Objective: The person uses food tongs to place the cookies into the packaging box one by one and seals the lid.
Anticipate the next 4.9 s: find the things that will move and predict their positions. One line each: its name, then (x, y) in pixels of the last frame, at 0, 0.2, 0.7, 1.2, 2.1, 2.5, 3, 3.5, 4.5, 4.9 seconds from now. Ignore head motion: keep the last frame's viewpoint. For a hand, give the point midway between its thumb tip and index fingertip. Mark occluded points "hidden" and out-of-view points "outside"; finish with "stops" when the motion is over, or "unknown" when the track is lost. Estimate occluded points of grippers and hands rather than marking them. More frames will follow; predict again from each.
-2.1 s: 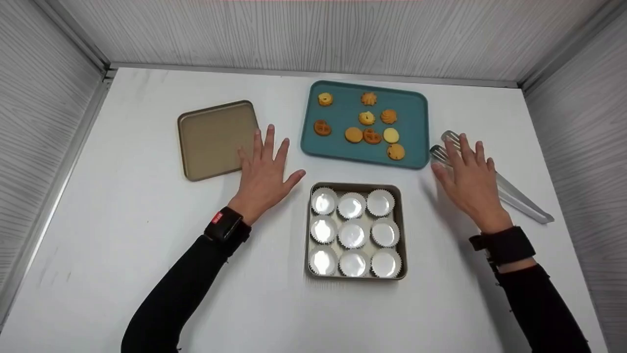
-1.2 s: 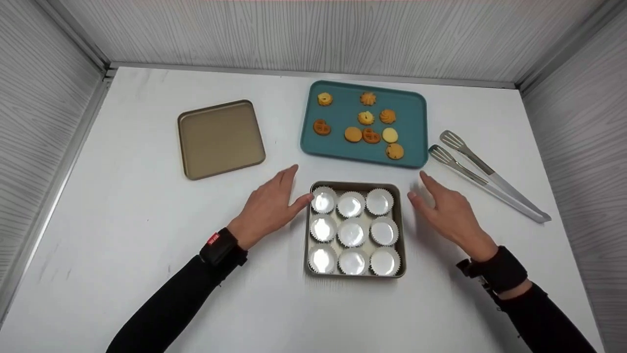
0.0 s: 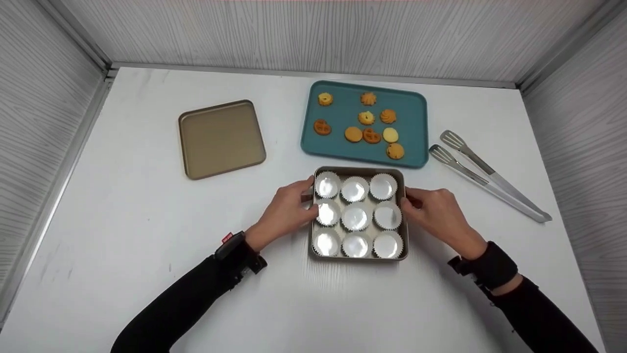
square metal tin with paper cups: (358, 214) (358, 207) (358, 202) stops
metal food tongs: (489, 179) (489, 179) (489, 179) (489, 179) (488, 179) (491, 176) (459, 153) (440, 143) stops
left hand: (312, 187) (311, 181) (313, 176) (313, 176) (313, 176) (313, 176) (316, 173) stops
right hand: (402, 199) (403, 194) (399, 190) (430, 165) (481, 174) (480, 175) (450, 149) (430, 139) (424, 142) (427, 148)

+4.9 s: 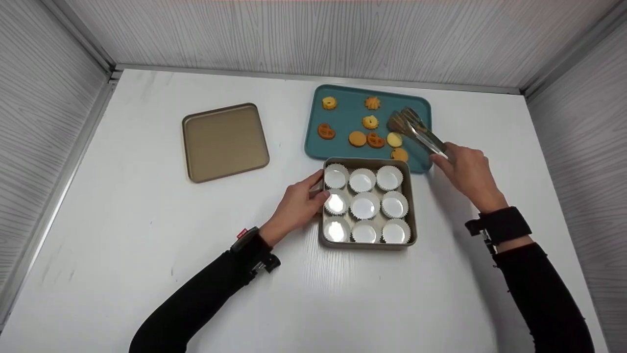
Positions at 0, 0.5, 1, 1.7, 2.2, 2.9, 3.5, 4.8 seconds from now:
metal food tongs: (442, 151) (440, 161) (417, 182) (400, 188) (399, 188) (437, 166) (432, 150) (420, 143)
orange swirl cookie: (399, 122) (395, 126) (358, 151) (335, 171) (335, 177) stops
right hand: (431, 153) (430, 159) (409, 178) (388, 187) (387, 187) (427, 163) (423, 147) (411, 139)

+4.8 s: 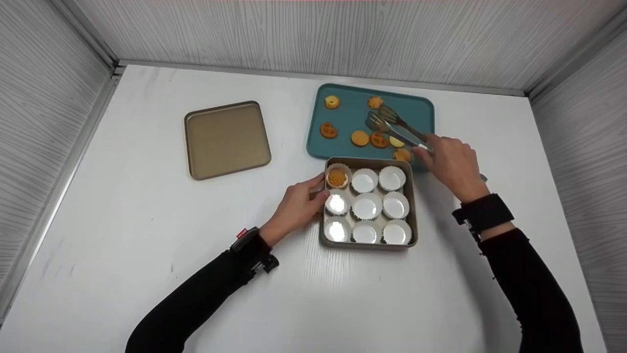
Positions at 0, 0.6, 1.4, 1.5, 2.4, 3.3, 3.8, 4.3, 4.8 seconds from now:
metal food tongs: (423, 143) (437, 153) (439, 181) (440, 185) (440, 198) (432, 198) (432, 183) (427, 143) (421, 128)
yellow swirl cookie: (378, 121) (386, 119) (379, 150) (379, 155) (369, 174) (363, 182) stops
right hand: (414, 140) (427, 149) (429, 179) (429, 181) (426, 193) (418, 194) (424, 178) (420, 139) (414, 124)

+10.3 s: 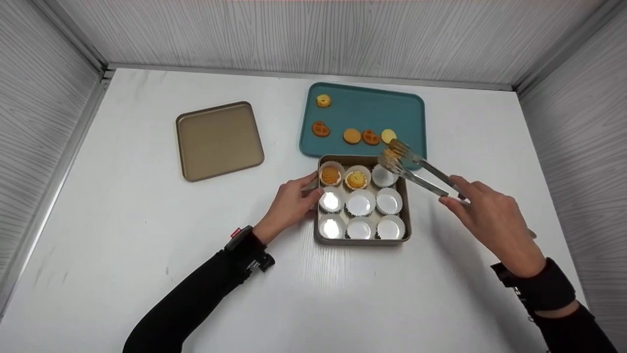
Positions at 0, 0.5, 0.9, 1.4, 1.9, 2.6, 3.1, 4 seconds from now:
metal food tongs: (455, 193) (451, 199) (448, 198) (447, 197) (440, 163) (414, 151) (410, 147) (408, 147)
orange flower-shaped cookie: (392, 155) (387, 170) (383, 178) stops
right hand: (441, 187) (439, 192) (436, 191) (432, 190) (432, 160) (406, 148) (402, 147) (400, 146)

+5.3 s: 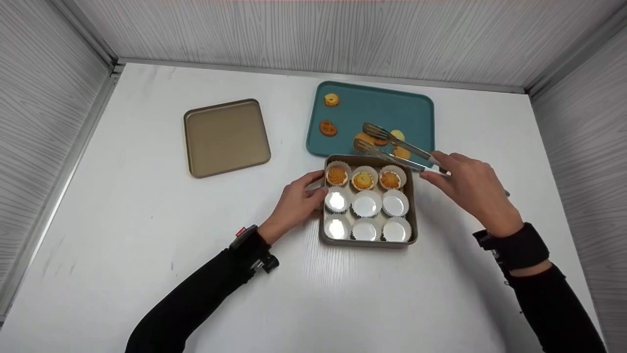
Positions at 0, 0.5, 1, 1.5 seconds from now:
metal food tongs: (432, 163) (425, 183) (417, 196) (408, 201)
plain round golden cookie: (365, 140) (353, 164) (344, 184) (338, 196)
right hand: (421, 162) (415, 182) (409, 197) (401, 200)

